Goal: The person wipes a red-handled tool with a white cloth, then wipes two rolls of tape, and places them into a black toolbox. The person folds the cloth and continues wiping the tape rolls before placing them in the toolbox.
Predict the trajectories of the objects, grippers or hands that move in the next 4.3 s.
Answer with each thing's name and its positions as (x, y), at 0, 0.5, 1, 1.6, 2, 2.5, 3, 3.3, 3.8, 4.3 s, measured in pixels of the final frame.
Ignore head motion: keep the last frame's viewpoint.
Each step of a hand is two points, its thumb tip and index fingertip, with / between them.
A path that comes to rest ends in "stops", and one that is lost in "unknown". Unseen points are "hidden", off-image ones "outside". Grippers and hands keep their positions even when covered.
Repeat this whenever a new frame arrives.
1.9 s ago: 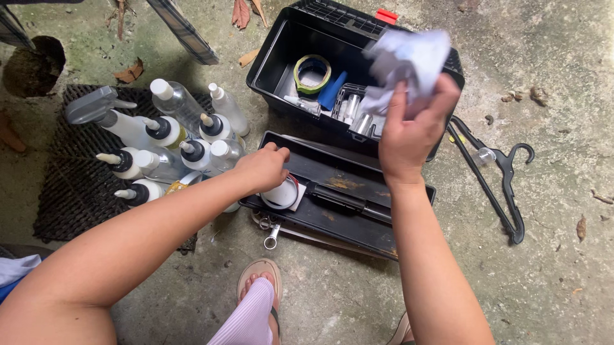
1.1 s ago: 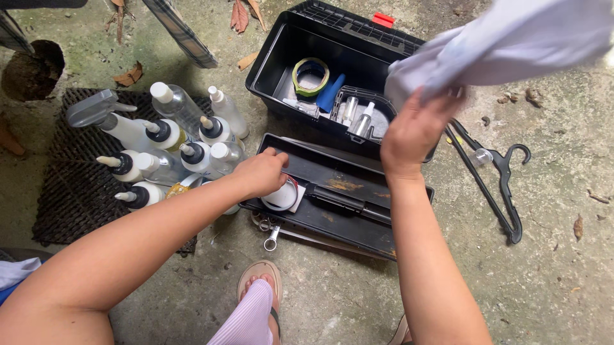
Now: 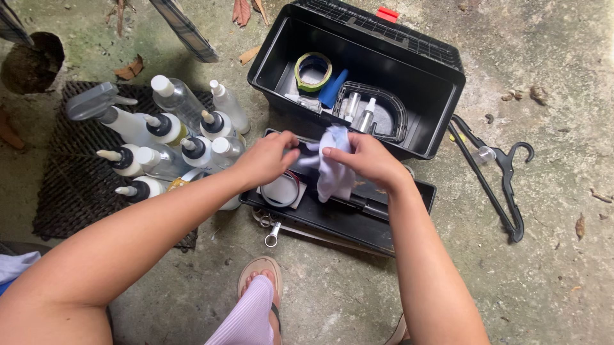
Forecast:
white cloth: (334, 165) (333, 157) (352, 141) (339, 122) (337, 125) (308, 157) (351, 143) (336, 124) (337, 119) (331, 130)
left hand: (299, 154)/(295, 143) (323, 161)/(319, 146) (311, 139)/(310, 139) (264, 92)/(270, 100) (270, 90)/(279, 97) (314, 133)/(320, 131) (305, 166)/(321, 152) (258, 69)/(296, 84) (293, 114)/(290, 91) (293, 166)/(330, 144)
right hand: (328, 156)/(330, 156) (344, 124)/(334, 133) (383, 100)/(360, 108) (416, 101)/(411, 103) (416, 103)/(400, 108) (330, 168)/(329, 124) (410, 96)/(404, 101) (404, 102)/(397, 108) (391, 114)/(397, 101) (384, 119)/(395, 114)

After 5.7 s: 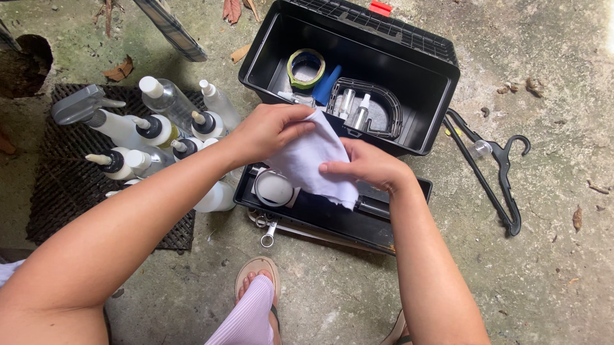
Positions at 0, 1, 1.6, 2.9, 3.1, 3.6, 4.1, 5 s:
white cloth: (315, 160) (341, 164) (328, 153) (405, 119) (401, 120) (399, 119) (398, 120) (328, 133)
yellow-green tape roll: (306, 68) (306, 68) (306, 68) (306, 68) (306, 68) (308, 64) (337, 85) (303, 126)
left hand: (312, 127)/(317, 111) (314, 176)/(315, 159) (312, 141)/(316, 127) (291, 79)/(285, 74) (300, 85)/(302, 74) (307, 82)/(309, 69) (324, 91)/(319, 78) (272, 117)/(282, 122)
right hand: (323, 171)/(316, 155) (343, 154)/(328, 135) (336, 149)/(331, 136) (421, 116)/(415, 106) (416, 116)/(410, 106) (413, 115)/(409, 106) (400, 113)/(410, 101) (353, 111)/(329, 108)

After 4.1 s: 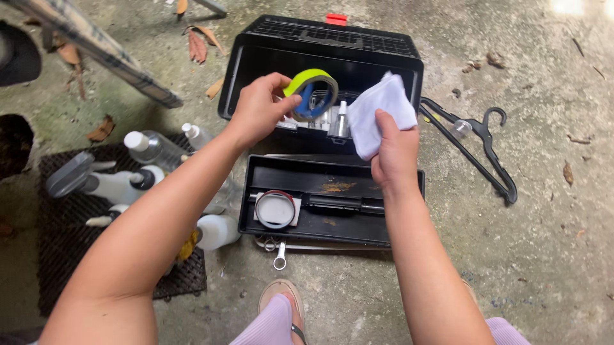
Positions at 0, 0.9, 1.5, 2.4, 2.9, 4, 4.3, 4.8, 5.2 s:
white cloth: (378, 115) (312, 142) (306, 145) (323, 117) (323, 119) (270, 126) (329, 106) (327, 114) (329, 119)
yellow-green tape roll: (311, 93) (286, 141) (285, 144) (229, 74) (266, 88) (283, 146) (276, 131) stops
left hand: (299, 101)/(292, 89) (255, 140)/(265, 142) (253, 142)/(262, 142) (214, 74)/(205, 63) (243, 91)/(244, 87) (273, 144)/(269, 128) (272, 137)/(267, 120) (261, 126)/(256, 112) (270, 124)/(262, 111)
right hand: (378, 109)/(385, 95) (332, 116)/(308, 117) (318, 119)/(295, 122) (343, 102)/(323, 97) (338, 102)/(319, 98) (297, 139)/(267, 130) (342, 107)/(327, 93) (341, 114)/(331, 98) (369, 90)/(334, 94)

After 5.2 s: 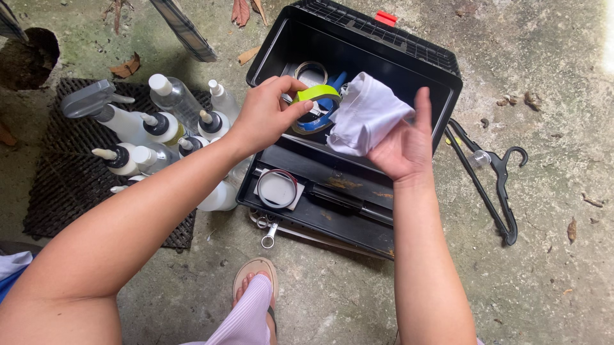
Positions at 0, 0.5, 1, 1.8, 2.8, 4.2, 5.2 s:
white cloth: (366, 115) (340, 117) (319, 113) (334, 102) (318, 117) (337, 99) (309, 90)
yellow-green tape roll: (315, 109) (314, 115) (305, 127) (317, 119) (308, 137) (309, 106) (300, 117)
left hand: (311, 104)/(306, 91) (313, 109)/(308, 98) (307, 116)/(307, 107) (310, 108)/(308, 101) (309, 138)/(302, 123) (298, 110)/(292, 103) (297, 117)/(299, 97)
right hand: (414, 95)/(377, 93) (346, 120)/(337, 97) (305, 136)/(311, 92) (336, 113)/(339, 86) (330, 137)/(318, 108) (336, 116)/(338, 81) (312, 141)/(294, 101)

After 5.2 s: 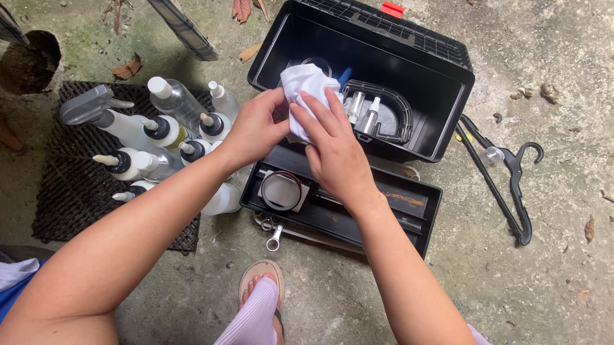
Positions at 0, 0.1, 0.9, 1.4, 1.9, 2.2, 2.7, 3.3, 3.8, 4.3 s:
white cloth: (307, 94) (310, 94) (335, 108) (349, 94) (311, 98) (311, 97) (329, 112) (329, 84) (318, 114) (331, 128)
yellow-green tape roll: (299, 120) (299, 119) (309, 110) (309, 114) (299, 123) (302, 120) (304, 108) (305, 102) (316, 104) (334, 116)
left hand: (297, 120)/(298, 99) (296, 121)/(292, 110) (299, 116)/(288, 108) (300, 122)/(290, 111) (296, 126)/(288, 113) (299, 124)/(289, 113) (294, 113)/(284, 109) (295, 99)/(287, 102) (303, 109)/(293, 105) (318, 130)/(315, 108)
right hand: (313, 146)/(292, 105) (316, 142)/(295, 102) (342, 126)/(339, 86) (360, 117)/(360, 77) (318, 135)/(295, 103) (327, 131)/(311, 94) (337, 125)/(334, 84) (339, 128)/(336, 89) (314, 144)/(307, 119) (347, 118)/(333, 111)

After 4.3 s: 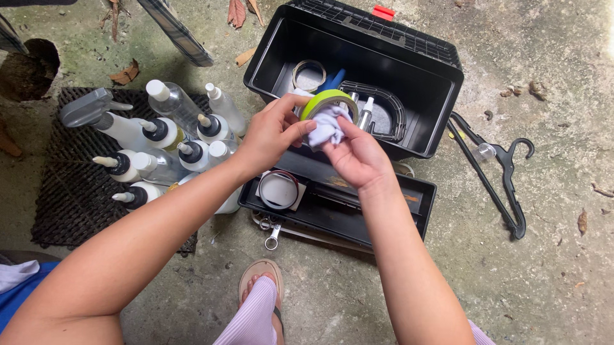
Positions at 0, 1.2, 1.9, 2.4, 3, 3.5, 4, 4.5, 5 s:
white cloth: (327, 126) (322, 102) (329, 134) (389, 82) (317, 108) (340, 101) (333, 94) (351, 110) (325, 119)
yellow-green tape roll: (329, 113) (307, 105) (331, 120) (304, 98) (312, 97) (316, 92) (309, 94) (313, 102) (322, 103)
left hand: (314, 127)/(310, 105) (295, 105)/(288, 102) (311, 133)/(305, 120) (284, 106)/(278, 105) (297, 110)/(288, 104) (299, 111)/(292, 104) (295, 106)/(290, 103) (295, 113)/(292, 110) (303, 122)/(298, 117)
right hand: (343, 116)/(328, 110) (320, 132)/(311, 116) (344, 117)/(328, 115) (415, 92)/(401, 78) (313, 137)/(310, 117) (357, 109)/(340, 98) (332, 126)/(335, 102) (372, 104)/(360, 95) (340, 106)/(327, 101)

